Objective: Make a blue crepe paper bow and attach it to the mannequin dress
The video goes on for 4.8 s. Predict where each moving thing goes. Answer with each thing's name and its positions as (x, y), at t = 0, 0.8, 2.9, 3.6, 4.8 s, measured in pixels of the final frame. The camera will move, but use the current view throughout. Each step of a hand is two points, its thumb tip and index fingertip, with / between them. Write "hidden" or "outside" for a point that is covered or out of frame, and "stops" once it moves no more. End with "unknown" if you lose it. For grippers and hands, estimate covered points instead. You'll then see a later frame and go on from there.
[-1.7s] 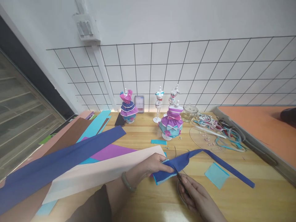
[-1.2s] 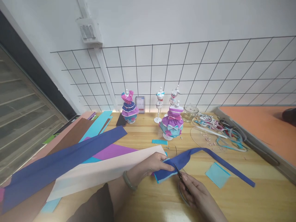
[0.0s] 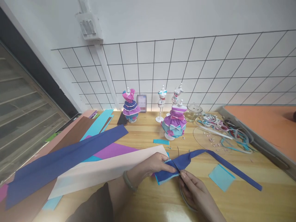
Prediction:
yellow and black thread snips: (179, 171) (177, 170) (203, 141) (192, 148) (192, 148)
narrow dark blue crepe paper strip: (217, 157) (217, 157) (210, 143) stops
layered dark and light blue crepe paper piece: (166, 172) (167, 173) (163, 162) (164, 158) (163, 141)
left hand: (178, 172)/(175, 172) (178, 173)/(177, 172) (171, 157)/(168, 158) (171, 153)/(170, 149) (160, 140)/(158, 135)
right hand: (181, 174)/(182, 182) (180, 172)/(176, 174) (205, 146)/(205, 143) (169, 151)/(171, 159) (171, 140)/(170, 137)

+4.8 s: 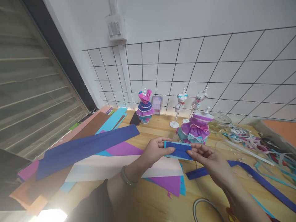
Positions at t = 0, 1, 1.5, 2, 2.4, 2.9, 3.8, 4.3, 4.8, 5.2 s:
layered dark and light blue crepe paper piece: (179, 150) (176, 149) (174, 146) (171, 146) (170, 146) (169, 146) (169, 148) stops
left hand: (177, 149)/(173, 143) (172, 143)/(170, 145) (169, 139)/(169, 139) (170, 141)/(173, 144) (170, 142)/(172, 145) (170, 140)/(170, 144) (171, 141)/(172, 146) (170, 140)/(170, 145) (171, 141)/(170, 147) (171, 142)/(171, 147)
right hand: (189, 151)/(188, 148) (185, 153)/(185, 154) (181, 151)/(184, 153) (177, 152)/(179, 155) (176, 152)/(178, 157) (175, 153)/(177, 159) (174, 153)/(177, 157) (174, 153)/(179, 155) (173, 159)/(173, 159) (173, 164)/(169, 158)

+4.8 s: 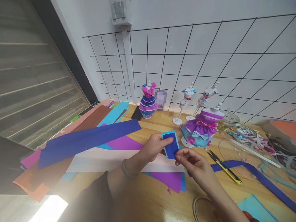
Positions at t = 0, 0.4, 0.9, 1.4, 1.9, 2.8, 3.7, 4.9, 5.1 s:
layered dark and light blue crepe paper piece: (171, 145) (171, 145) (172, 146) (182, 145) (182, 144) (185, 142) (186, 141) (186, 138) (185, 138)
left hand: (176, 138)/(174, 144) (176, 139)/(174, 144) (176, 139)/(175, 147) (181, 145)/(177, 139) (183, 145)/(180, 147) (185, 149)/(182, 149) (184, 148)/(180, 148) (184, 151)/(186, 144) (184, 151)/(186, 146)
right hand: (176, 156)/(176, 156) (176, 161)/(172, 155) (179, 157)/(175, 155) (188, 148)/(186, 149) (187, 149)/(185, 149) (192, 152)/(191, 150) (191, 152)/(191, 151) (190, 152)/(190, 147) (190, 152)/(189, 148)

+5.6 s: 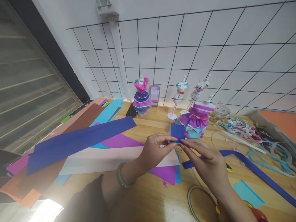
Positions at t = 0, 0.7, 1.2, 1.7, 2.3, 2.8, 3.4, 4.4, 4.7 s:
right hand: (184, 148)/(179, 142) (184, 147)/(181, 144) (184, 146)/(182, 145) (184, 148)/(182, 143) (186, 147)/(185, 143) (186, 146)/(186, 144) (184, 145)/(185, 144) (183, 145)/(185, 143) (184, 145)/(182, 142)

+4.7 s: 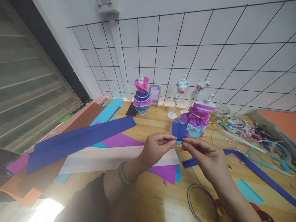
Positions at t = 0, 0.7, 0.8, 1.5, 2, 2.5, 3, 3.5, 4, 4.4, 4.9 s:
right hand: (184, 144)/(182, 141) (187, 145)/(183, 143) (187, 145)/(183, 143) (189, 147)/(183, 142) (187, 146)/(183, 144) (186, 145)/(184, 143) (185, 146)/(183, 143) (186, 147)/(185, 143) (186, 146)/(186, 144) stops

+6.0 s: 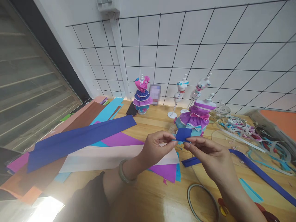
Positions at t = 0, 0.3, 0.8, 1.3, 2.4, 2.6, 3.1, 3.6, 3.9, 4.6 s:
layered dark and light blue crepe paper piece: (183, 135) (179, 135) (180, 135) (180, 137) (181, 137) (182, 136) (182, 137) (181, 138) (180, 138) (178, 140)
left hand: (178, 144)/(176, 141) (179, 146)/(181, 141) (178, 146)/(179, 140) (178, 145)/(177, 141) (177, 144)/(177, 142) (178, 145)/(178, 142) (180, 145)/(178, 143) (177, 146)/(180, 132) (179, 146)/(178, 129) (179, 142)/(176, 141)
right hand: (186, 145)/(187, 141) (184, 146)/(183, 141) (186, 146)/(182, 142) (186, 145)/(183, 143) (187, 146)/(185, 142) (186, 146)/(186, 144) (186, 146)/(186, 145) (186, 147)/(186, 137) (185, 146)/(185, 135) (183, 147)/(184, 131)

